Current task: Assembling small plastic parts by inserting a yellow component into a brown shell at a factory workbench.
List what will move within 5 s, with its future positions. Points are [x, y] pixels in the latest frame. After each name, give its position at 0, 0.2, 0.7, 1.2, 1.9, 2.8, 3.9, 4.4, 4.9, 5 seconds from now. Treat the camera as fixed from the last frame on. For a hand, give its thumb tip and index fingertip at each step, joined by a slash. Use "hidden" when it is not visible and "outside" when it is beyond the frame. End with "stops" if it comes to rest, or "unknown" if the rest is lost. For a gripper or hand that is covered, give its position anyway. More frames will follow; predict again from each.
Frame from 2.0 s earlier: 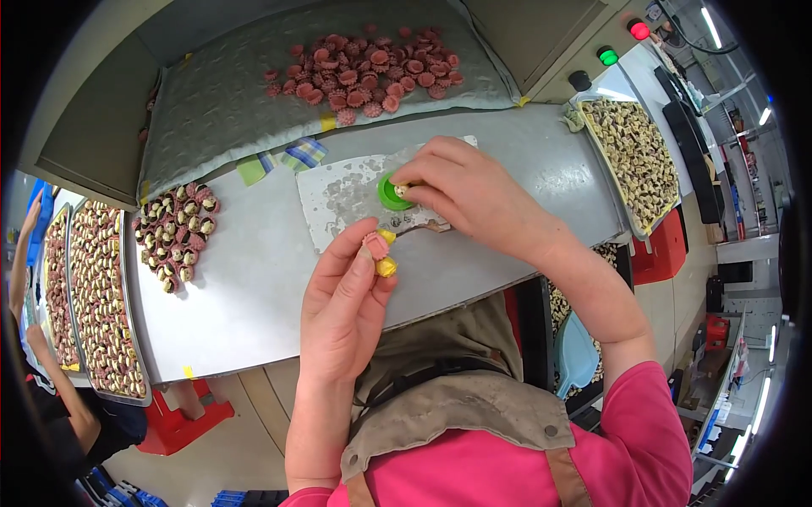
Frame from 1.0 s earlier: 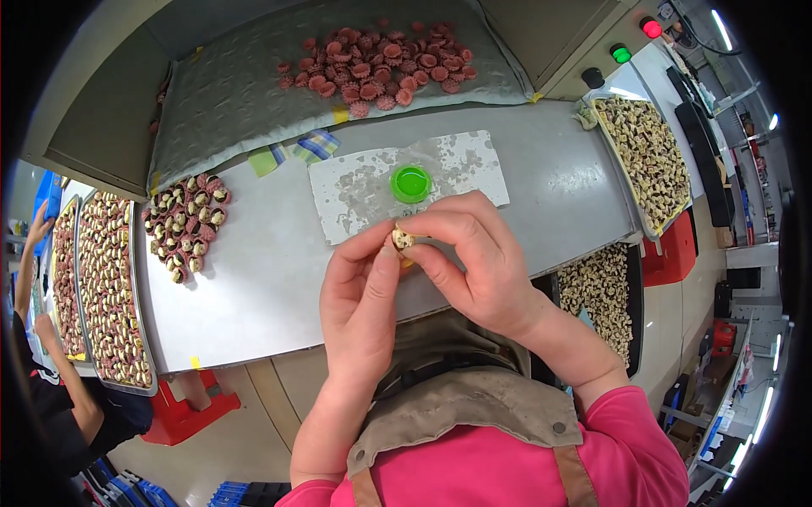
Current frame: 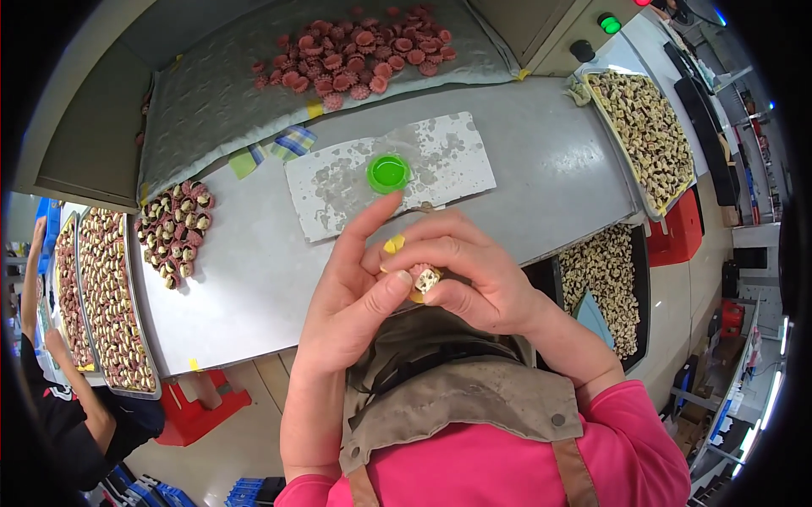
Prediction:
cream and brown plastic insert: [428, 280] [433, 273] [438, 281] [426, 309] hidden hidden hidden hidden hidden hidden
pink ridged plastic shell: hidden hidden hidden hidden hidden hidden [376, 232] [361, 238] [345, 251] [345, 250]
cream and brown plastic insert: hidden hidden hidden hidden hidden hidden [539, 177] [531, 183] [459, 169] [404, 174]
left hand: [401, 269]/[386, 199] [413, 271]/[397, 199] [404, 272]/[409, 210] [400, 320]/[390, 245] [171, 366]/[148, 358] [243, 80]/[239, 66] [358, 243]/[361, 204] [333, 246]/[350, 214] [323, 260]/[339, 220] [326, 261]/[340, 218]
right hand: [429, 303]/[397, 255] [434, 299]/[405, 258] [437, 305]/[408, 258] [411, 328]/[394, 285] [443, 376]/[425, 308] [653, 135]/[656, 130] [541, 197]/[540, 164] [543, 196]/[535, 169] [477, 177]/[466, 161] [423, 175]/[412, 154]

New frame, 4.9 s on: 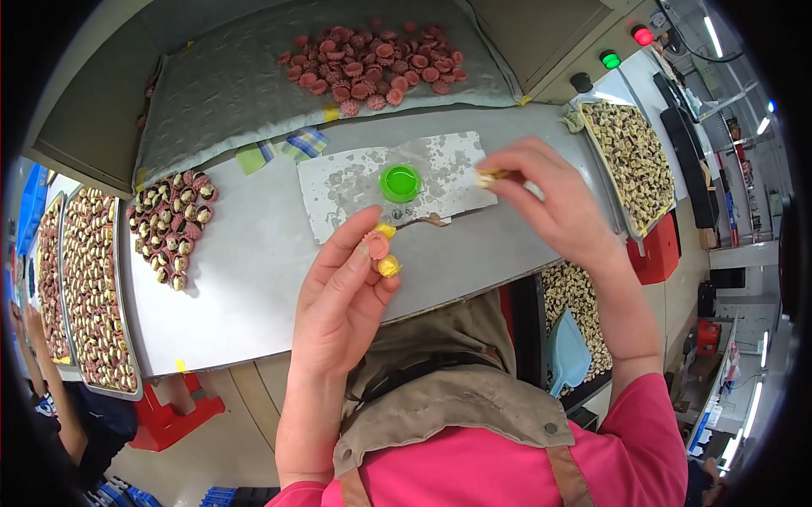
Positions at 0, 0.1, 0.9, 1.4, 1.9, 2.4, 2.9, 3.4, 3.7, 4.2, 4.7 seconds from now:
pink ridged plastic shell: [376, 246] [377, 245] [368, 242] [371, 242] [376, 242] [430, 272] [448, 272] [443, 280] [460, 266] [454, 259] [455, 269]
cream and brown plastic insert: [485, 179] [438, 178] [406, 182] [382, 238] [386, 244] [436, 275] [449, 276] [445, 283] [438, 268] stops
left hand: [355, 253]/[370, 215] [359, 254]/[371, 213] [347, 249]/[362, 215] [351, 246]/[369, 215] [369, 262]/[363, 226] [416, 276]/[392, 210] [435, 277]/[419, 214] [434, 282]/[426, 218] [428, 256]/[424, 213] stops
right hand: [500, 188]/[491, 172] [455, 181]/[447, 160] [422, 189]/[412, 171] [403, 249]/[387, 223] [396, 256]/[391, 231] [425, 309]/[407, 259] [439, 301]/[426, 262] [439, 307]/[432, 268] [439, 291]/[438, 248] [444, 279]/[442, 246] [451, 285]/[448, 248]

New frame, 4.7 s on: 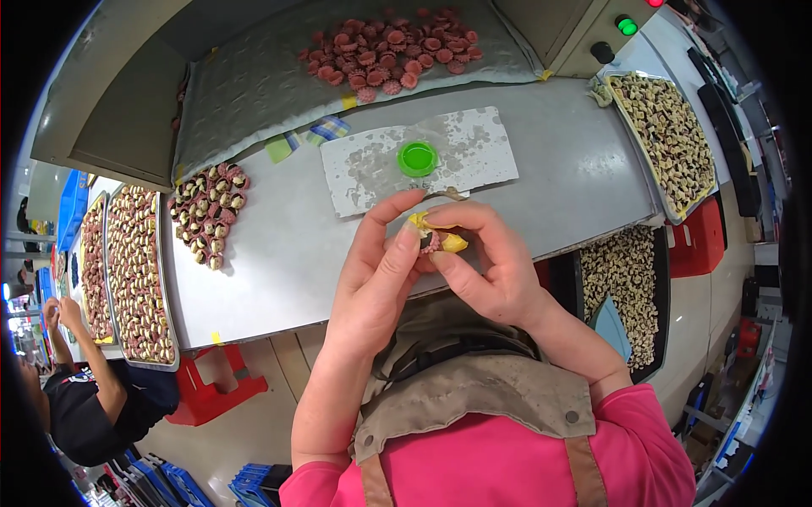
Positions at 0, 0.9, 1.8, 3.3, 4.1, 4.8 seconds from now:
pink ridged plastic shell: [434, 241] [235, 281] hidden [247, 251] stops
cream and brown plastic insert: [424, 240] [210, 301] hidden hidden hidden hidden
metal tray full of assembled parts: [138, 276] [138, 276] [138, 276] [138, 276] [146, 285] [197, 376]
left hand: [407, 225]/[415, 194] [217, 310]/[196, 301] [223, 392]/[200, 398] [213, 478]/[195, 474] [162, 424]/[157, 412] [227, 496]/[217, 469]
right hand: [443, 259]/[435, 222] [437, 305]/[433, 252] [510, 342]/[490, 301] [462, 428]/[456, 417] [221, 456]/[215, 433] [224, 467]/[218, 451]

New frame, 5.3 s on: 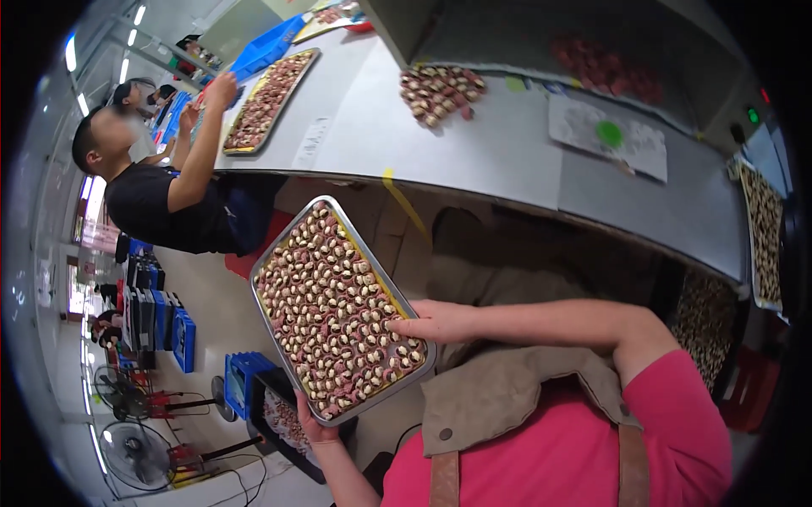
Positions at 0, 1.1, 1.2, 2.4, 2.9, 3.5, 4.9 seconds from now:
metal tray full of assembled parts: [336, 308] [523, 265] [534, 262] hidden hidden hidden hidden
empty metal tray with yellow-edged white liner: hidden hidden hidden hidden hidden [512, 278] [293, 146]
left hand: [294, 391]/[307, 367] [463, 293]/[471, 279] [478, 276]/[485, 265] [482, 215]/[480, 210] [507, 230]/[505, 223] [419, 308]/[440, 290] [258, 232]/[266, 210]
right hand: [390, 326]/[377, 325] [587, 298]/[571, 291] [596, 290]/[580, 284] [536, 229]/[528, 226] [581, 257]/[576, 254] [599, 334]/[582, 313] [354, 222]/[354, 210]

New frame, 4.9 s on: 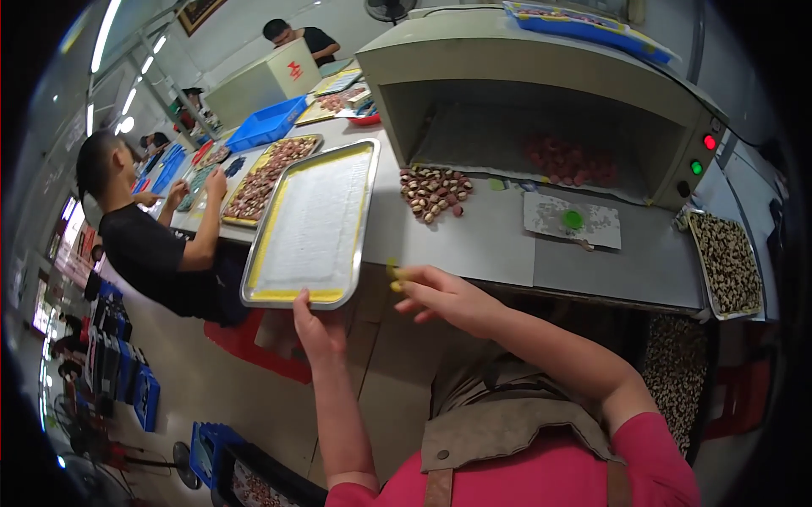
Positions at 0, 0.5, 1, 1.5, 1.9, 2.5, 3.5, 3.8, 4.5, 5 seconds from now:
empty metal tray with yellow-edged white liner: [313, 222] [322, 229] [325, 236] [335, 219] [318, 210] [318, 210] [335, 201] [339, 192] [427, 171] [427, 171]
left hand: [304, 291]/[306, 274] [308, 276]/[308, 264] [312, 282]/[313, 268] [332, 268]/[315, 259] [425, 113]/[404, 102] [402, 111]/[395, 107] [380, 204]/[382, 185] [381, 200]/[383, 179] [543, 138]/[543, 132] [547, 142]/[543, 140]
right hand: [409, 287]/[398, 280] [588, 280]/[579, 274] [604, 252]/[594, 248] [662, 239]/[654, 230] [709, 254]/[706, 244] [680, 224]/[674, 219] [652, 217]/[646, 212] [662, 222]/[655, 214] [707, 235]/[703, 231] [688, 213]/[689, 212]

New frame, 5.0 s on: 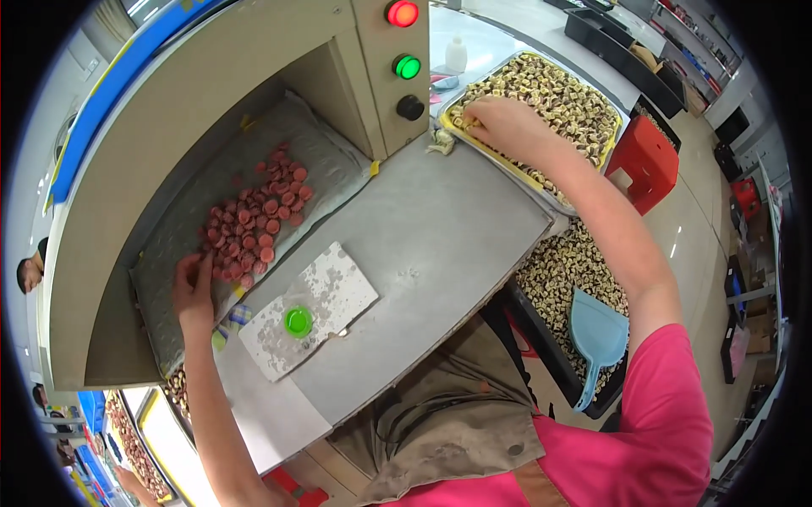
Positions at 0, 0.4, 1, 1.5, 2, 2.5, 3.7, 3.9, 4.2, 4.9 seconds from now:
pink ridged plastic shell: hidden hidden [293, 395] [289, 387] [283, 390] [282, 389] [269, 392] [274, 389] [271, 389] [274, 399]
cream and brown plastic insert: hidden hidden [399, 293] [400, 294] [389, 300] [406, 290] [272, 347] [271, 343] [273, 342] [272, 397]
left hand: [205, 262]/[202, 259] [176, 322]/[174, 311] [284, 402]/[285, 383] [278, 396]/[277, 373] [271, 400]/[270, 378] [269, 397]/[273, 375] [261, 402]/[258, 377] [265, 397]/[262, 372] [262, 398]/[261, 376] [262, 408]/[269, 384]
right hand: [473, 128]/[473, 121] [470, 134]/[468, 126] [413, 302]/[400, 287] [407, 306]/[404, 287] [407, 309]/[394, 286] [415, 298]/[409, 284] [278, 350]/[268, 341] [276, 347]/[269, 339] [281, 343]/[272, 339] [278, 402]/[266, 390]

